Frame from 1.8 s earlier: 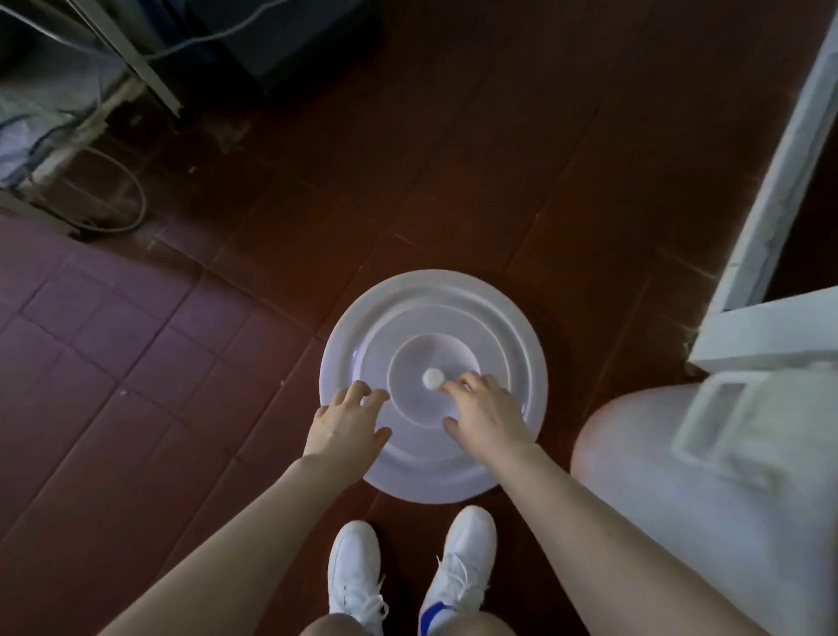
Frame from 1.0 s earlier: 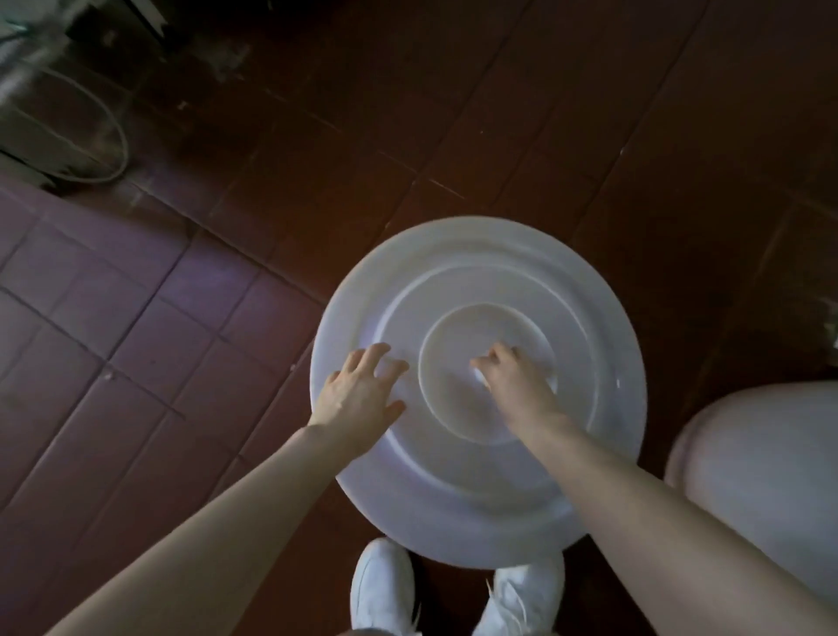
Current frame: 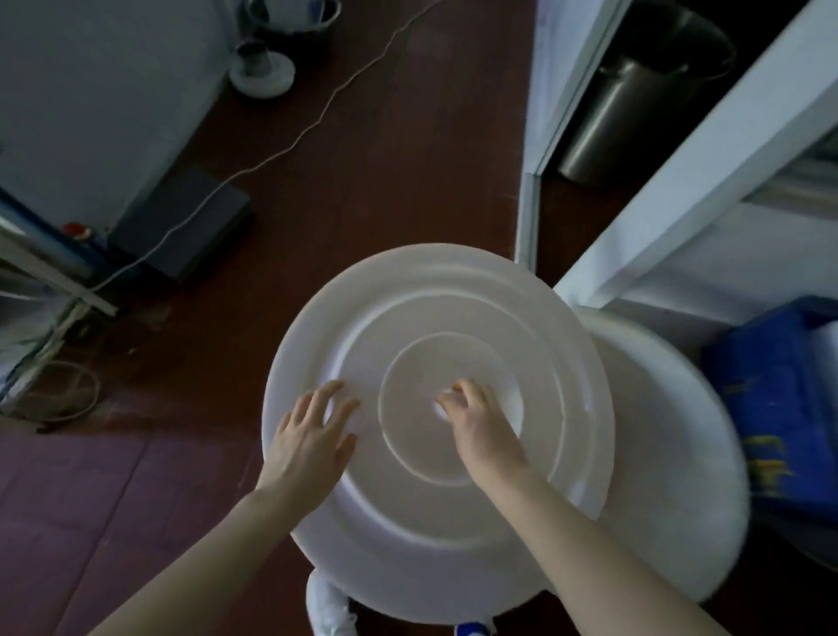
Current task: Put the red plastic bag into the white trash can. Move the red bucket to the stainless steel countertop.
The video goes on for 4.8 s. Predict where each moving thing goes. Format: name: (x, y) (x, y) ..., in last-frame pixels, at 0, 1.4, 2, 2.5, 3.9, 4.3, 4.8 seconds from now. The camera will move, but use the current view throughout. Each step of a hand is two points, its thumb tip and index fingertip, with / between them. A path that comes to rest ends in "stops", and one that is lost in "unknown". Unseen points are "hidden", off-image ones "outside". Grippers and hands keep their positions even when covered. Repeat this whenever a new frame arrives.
white round trash can lid: (440, 426) (598, 460) (625, 423) stops
left hand: (349, 447)/(352, 410) (513, 443)/(525, 403) (173, 428)/(177, 368) unknown
right hand: (452, 422)/(442, 408) (619, 440)/(605, 415) (305, 332)/(295, 307) unknown

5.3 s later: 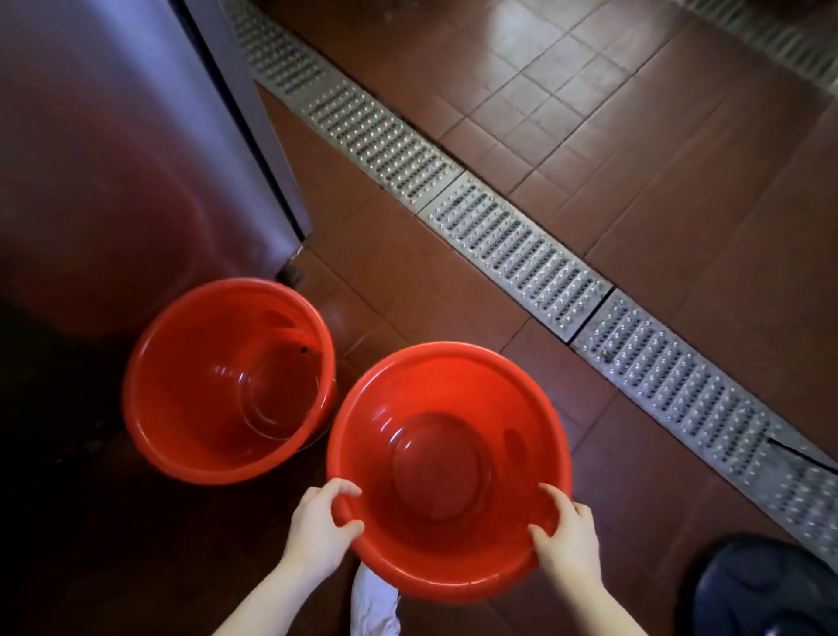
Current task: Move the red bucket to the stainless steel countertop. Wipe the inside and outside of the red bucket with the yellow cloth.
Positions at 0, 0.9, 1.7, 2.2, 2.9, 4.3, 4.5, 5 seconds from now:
red plastic bucket: (449, 468) outside hidden hidden hidden hidden hidden hidden
left hand: (360, 532)/(365, 499) outside unknown
right hand: (531, 532)/(538, 485) outside unknown

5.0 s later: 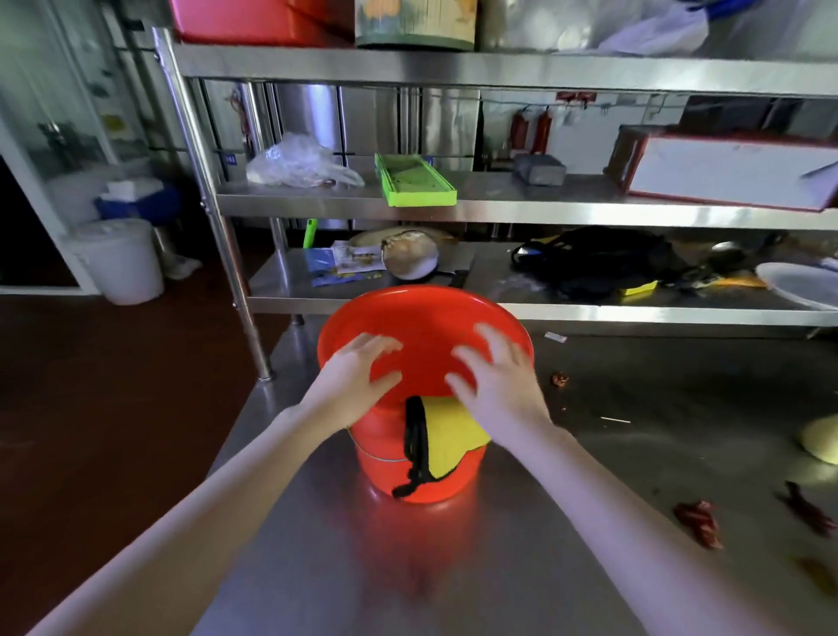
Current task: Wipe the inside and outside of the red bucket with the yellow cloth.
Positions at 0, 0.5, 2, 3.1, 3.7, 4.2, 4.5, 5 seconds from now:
red plastic bucket: (424, 380) (424, 386) (409, 381) (394, 388) (395, 381) (386, 378) (394, 389) (397, 381)
yellow cloth with black edge: (445, 435) (502, 403) (469, 406) (479, 401) (439, 423) (427, 428) (483, 391) (436, 424)
left hand: (398, 373)/(401, 345) (361, 403)/(367, 388) (345, 405)/(348, 388) (333, 411)/(339, 388) (362, 419)/(359, 406) (378, 428)/(376, 418) (333, 419)/(333, 400) (370, 421)/(359, 413)
right hand: (452, 374)/(457, 347) (495, 374)/(500, 390) (465, 376)/(469, 407) (468, 376)/(474, 391) (431, 392)/(442, 418) (409, 399)/(415, 431) (474, 372)/(484, 392) (425, 393)/(431, 422)

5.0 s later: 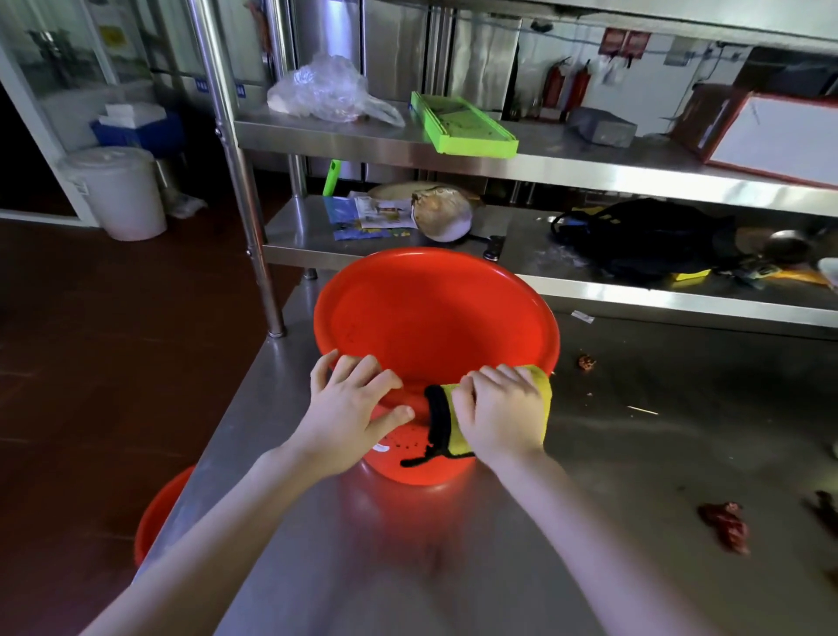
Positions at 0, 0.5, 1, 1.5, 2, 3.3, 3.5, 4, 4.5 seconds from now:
red plastic bucket: (433, 357) (434, 354) (430, 367) (419, 361) (415, 360) (414, 368) (411, 372) (417, 364) (405, 368)
yellow cloth with black edge: (484, 413) (494, 412) (536, 373) (498, 415) (470, 424) (484, 431) (493, 425) (492, 429) (513, 379)
left hand: (411, 404)/(394, 391) (426, 410)/(409, 396) (374, 404)/(379, 380) (410, 421)/(403, 402) (415, 434)/(401, 408) (405, 433)/(391, 410) (373, 421)/(364, 388) (385, 423)/(380, 405) (395, 440)/(393, 421)
right hand: (474, 377)/(477, 408) (480, 383)/(480, 411) (530, 355)/(533, 378) (482, 388)/(486, 408) (444, 394)/(452, 426) (417, 388)/(432, 418) (437, 391)/(459, 428) (428, 392)/(451, 424) (485, 362)/(512, 395)

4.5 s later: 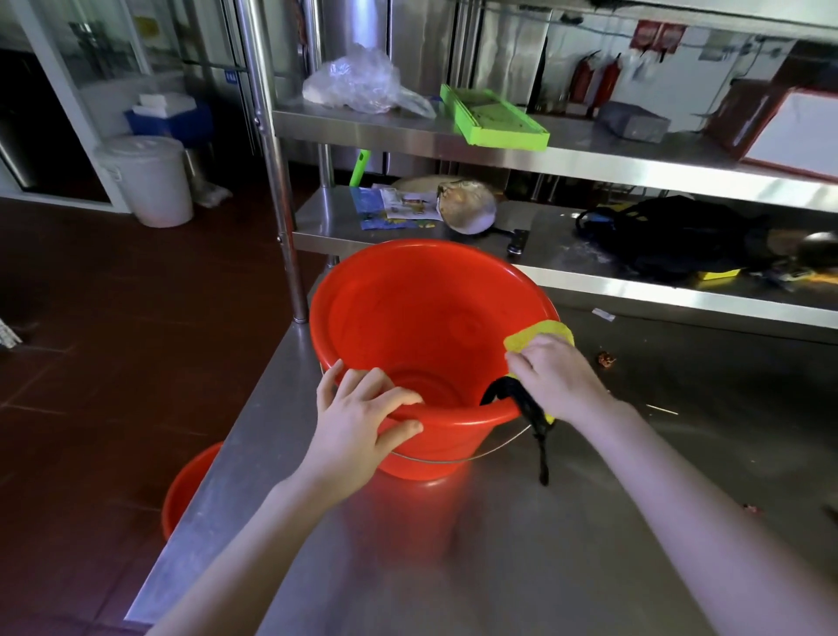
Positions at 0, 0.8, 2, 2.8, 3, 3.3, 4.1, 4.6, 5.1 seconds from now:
red plastic bucket: (432, 351) (424, 362) (446, 371) (436, 368) (441, 366) (458, 369) (451, 357) (446, 358) (467, 358)
yellow cloth with black edge: (537, 367) (525, 399) (450, 483) (439, 444) (418, 433) (432, 437) (431, 405) (443, 382) (417, 426)
left hand: (422, 418)/(420, 401) (389, 412)/(375, 397) (368, 500)/(371, 478) (339, 418)/(335, 392) (356, 427)/(347, 405) (373, 447)/(361, 424) (385, 448)/(371, 437) (387, 452)/(372, 437) (359, 419)/(350, 389)
right hand: (509, 350)/(534, 383) (466, 372)/(491, 410) (443, 563)/(410, 490) (424, 482)/(407, 444) (388, 461)/(396, 430) (409, 431)/(409, 420) (411, 399)/(419, 375) (425, 373)/(434, 357) (393, 424)/(400, 393)

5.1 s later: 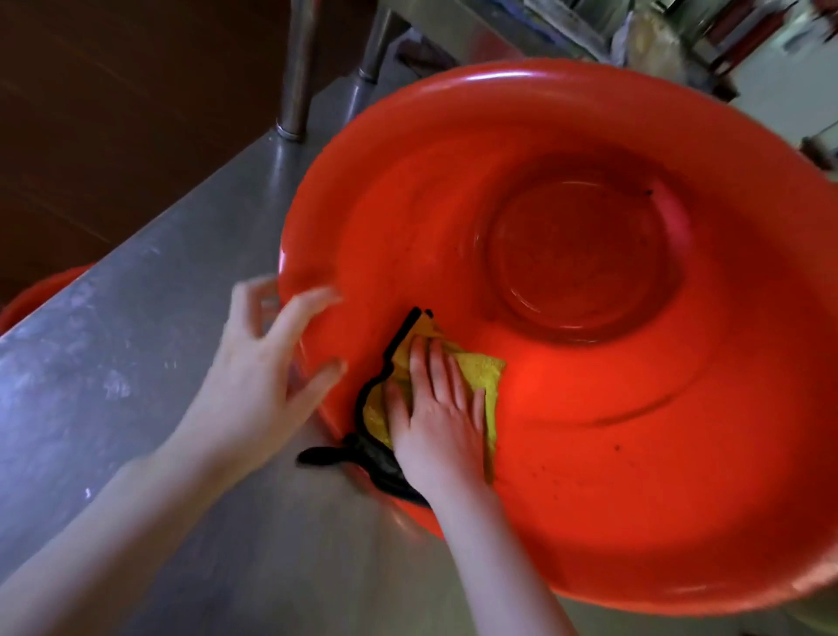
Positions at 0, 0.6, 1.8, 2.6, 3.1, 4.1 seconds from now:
red plastic bucket: (570, 334) (586, 365) (562, 327) (555, 319) (554, 328) (561, 334)
yellow cloth with black edge: (429, 404) (454, 455) (436, 442) (447, 383) (429, 435) (528, 368)
left hand: (346, 371)/(347, 306) (362, 400)/(371, 369) (354, 398)/(362, 374) (354, 394)/(368, 373) (355, 395)/(370, 373) (369, 405)/(371, 359)
right hand: (392, 384)/(420, 335) (407, 431)/(435, 379) (391, 423)/(418, 370) (418, 356)/(449, 321) (383, 414)/(415, 369) (484, 350)/(505, 319)

